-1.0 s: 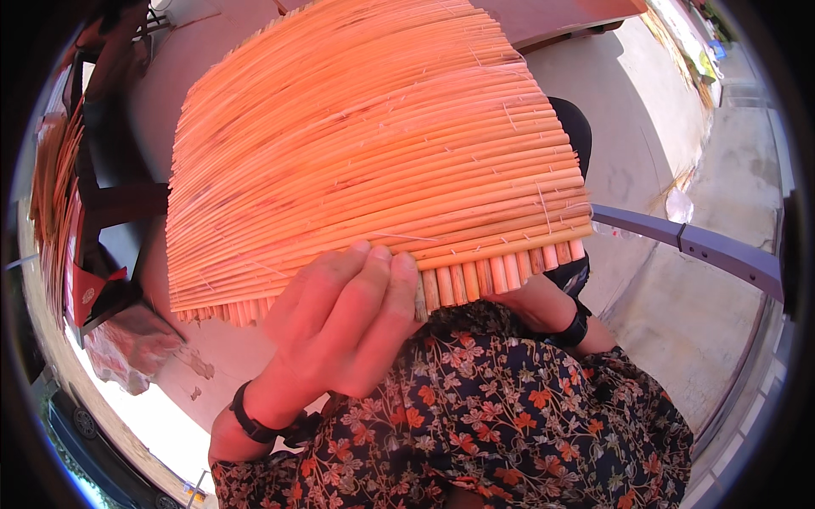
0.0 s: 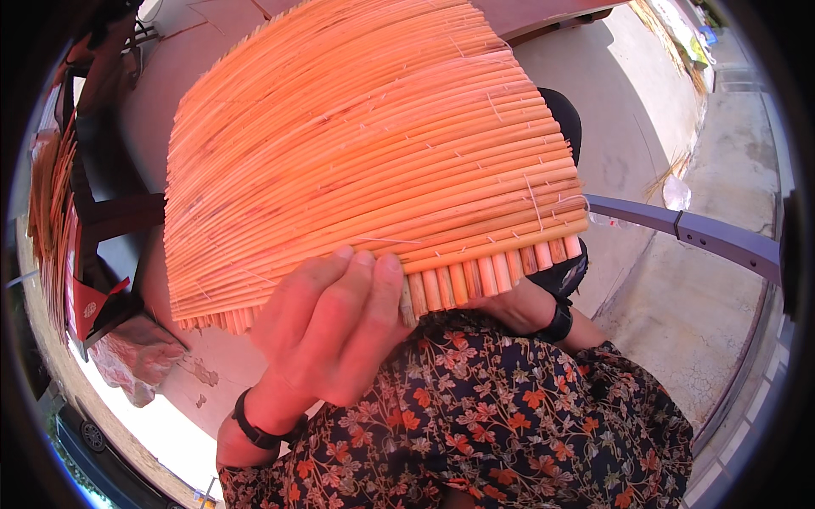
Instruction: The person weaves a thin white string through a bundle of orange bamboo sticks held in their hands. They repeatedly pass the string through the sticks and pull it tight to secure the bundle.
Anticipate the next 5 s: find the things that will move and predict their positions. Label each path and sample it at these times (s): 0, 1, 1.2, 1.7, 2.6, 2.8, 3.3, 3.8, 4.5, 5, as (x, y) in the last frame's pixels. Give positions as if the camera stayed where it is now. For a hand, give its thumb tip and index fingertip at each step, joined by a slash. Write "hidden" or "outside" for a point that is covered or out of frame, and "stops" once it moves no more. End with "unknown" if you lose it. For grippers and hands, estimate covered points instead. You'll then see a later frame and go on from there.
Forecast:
orange bamboo stick mat: (357, 159) (297, 161) (291, 168) (294, 174) (297, 179) (293, 172) (296, 170) (295, 184) (302, 192) (303, 195)
thin white string with needle: hidden hidden hidden (342, 155) (357, 151) (391, 144) (337, 138) (421, 144) (350, 225) (355, 226)
left hand: (382, 295)/(382, 259) (359, 265)/(364, 248) (364, 268)/(367, 250) (360, 270)/(366, 254) (388, 298)/(367, 268) (391, 251)/(368, 242) (315, 202)/(324, 205) (360, 308)/(356, 260) (373, 290)/(347, 252) unknown
right hand: (454, 303)/(429, 276) (403, 246)/(395, 221) (394, 257)/(392, 235) (336, 183)/(350, 193) outside outside outside outside (409, 258)/(411, 254) (427, 256)/(419, 257)

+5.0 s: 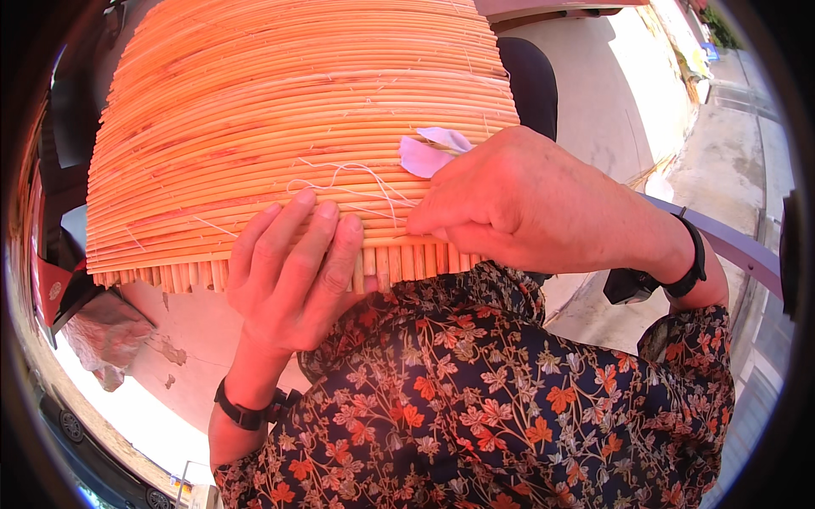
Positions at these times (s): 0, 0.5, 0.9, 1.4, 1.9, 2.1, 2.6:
orange bamboo stick mat: (303, 135) (303, 138) (297, 138) (287, 165) outside outside outside
thin white string with needle: (367, 181) (367, 181) (361, 179) (327, 190) hidden hidden hidden
right hand: (457, 226)/(445, 226) (460, 226)/(438, 224) (430, 210)/(437, 197) (410, 213)/(404, 212) unknown

